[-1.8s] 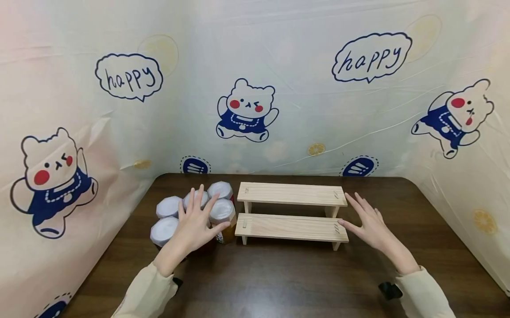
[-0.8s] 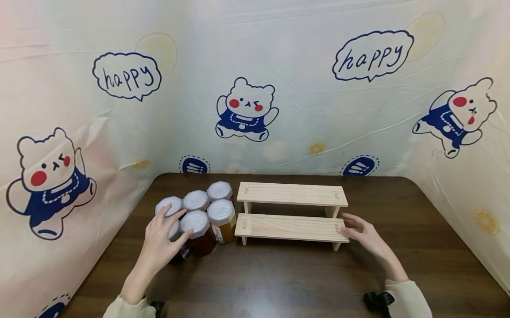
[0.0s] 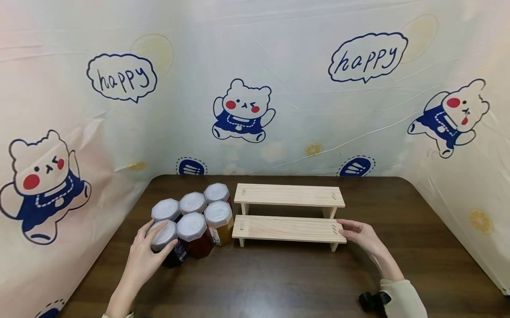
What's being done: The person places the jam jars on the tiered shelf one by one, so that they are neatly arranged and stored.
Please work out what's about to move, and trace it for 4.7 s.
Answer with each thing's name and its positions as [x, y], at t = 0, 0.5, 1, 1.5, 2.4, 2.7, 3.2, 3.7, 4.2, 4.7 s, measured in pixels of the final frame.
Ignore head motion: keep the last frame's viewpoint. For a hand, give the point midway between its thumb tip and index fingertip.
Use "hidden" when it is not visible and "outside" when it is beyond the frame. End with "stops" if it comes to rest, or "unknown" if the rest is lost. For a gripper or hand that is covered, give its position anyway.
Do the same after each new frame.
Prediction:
dark purple jam jar with white lid: [169, 244] [169, 244] [169, 243] [163, 242] [150, 220] [154, 214] [179, 204] [205, 197] [232, 193] [264, 187]
left hand: [163, 234] [163, 234] [162, 235] [156, 231] [143, 208] [148, 199] [172, 189] [200, 184] [228, 180] [262, 176]

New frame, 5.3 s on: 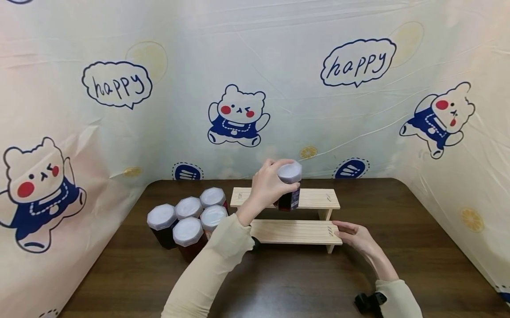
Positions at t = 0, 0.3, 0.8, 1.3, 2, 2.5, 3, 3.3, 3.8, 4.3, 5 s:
dark purple jam jar with white lid: [288, 185] [301, 184] [315, 184] stops
left hand: [289, 173] [303, 171] [317, 171] [319, 171] [319, 171] [310, 178] [297, 190] [285, 199] [257, 208] [231, 215] [202, 224]

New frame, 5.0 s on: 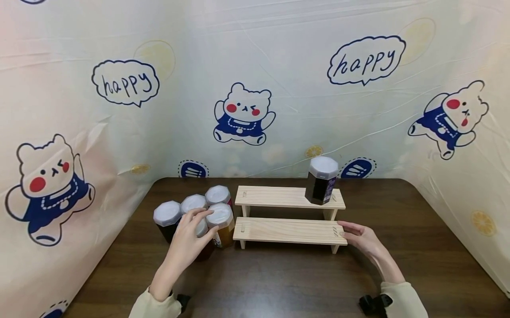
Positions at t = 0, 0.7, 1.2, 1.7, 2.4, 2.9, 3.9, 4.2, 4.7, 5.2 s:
red jam jar with white lid: [199, 238] [198, 237] [198, 237] [198, 237] [198, 238] [197, 237] [207, 235] [210, 233] [224, 226] [239, 215]
left hand: [207, 222] [192, 227] [190, 228] [190, 229] [191, 229] [190, 228] [200, 225] [204, 224] [218, 216] [233, 203]

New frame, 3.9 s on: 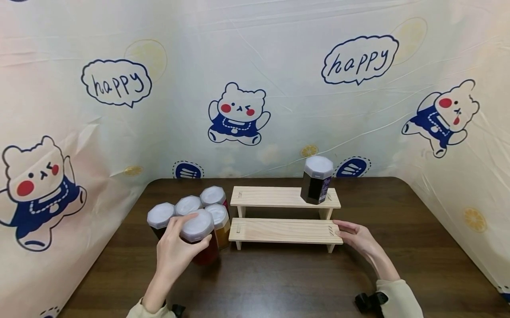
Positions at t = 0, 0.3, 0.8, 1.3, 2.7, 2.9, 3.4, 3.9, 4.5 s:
red jam jar with white lid: [201, 238] [205, 235] [218, 228] [233, 217] [274, 190] [278, 188] [281, 184] [284, 181] [285, 180]
left hand: [195, 227] [199, 226] [213, 217] [228, 204] [272, 177] [275, 175] unknown

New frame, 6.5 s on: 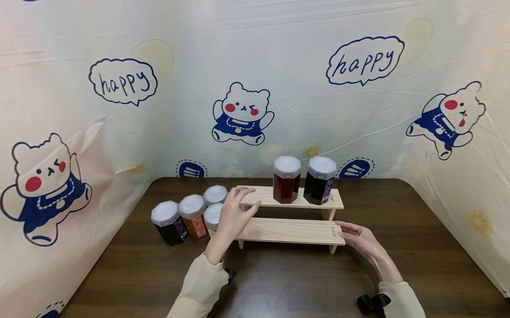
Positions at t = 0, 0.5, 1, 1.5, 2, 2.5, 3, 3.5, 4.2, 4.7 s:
yellow jam jar with white lid: [214, 223] [214, 223] [214, 223] [221, 225] [220, 226] [220, 225] [220, 225] [219, 222] [218, 209] [225, 199]
left hand: [250, 197] [235, 204] [223, 210] [218, 214] [217, 216] [218, 217] [218, 218] [214, 213] [212, 198] [219, 189]

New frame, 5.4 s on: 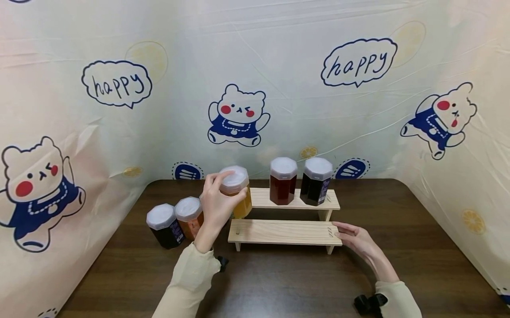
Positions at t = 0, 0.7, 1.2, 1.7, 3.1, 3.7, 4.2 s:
yellow jam jar with white lid: [237, 192] [248, 184] [253, 182] stops
left hand: [231, 182] [244, 174] [250, 170] [251, 169] [246, 171] [235, 184] [219, 194]

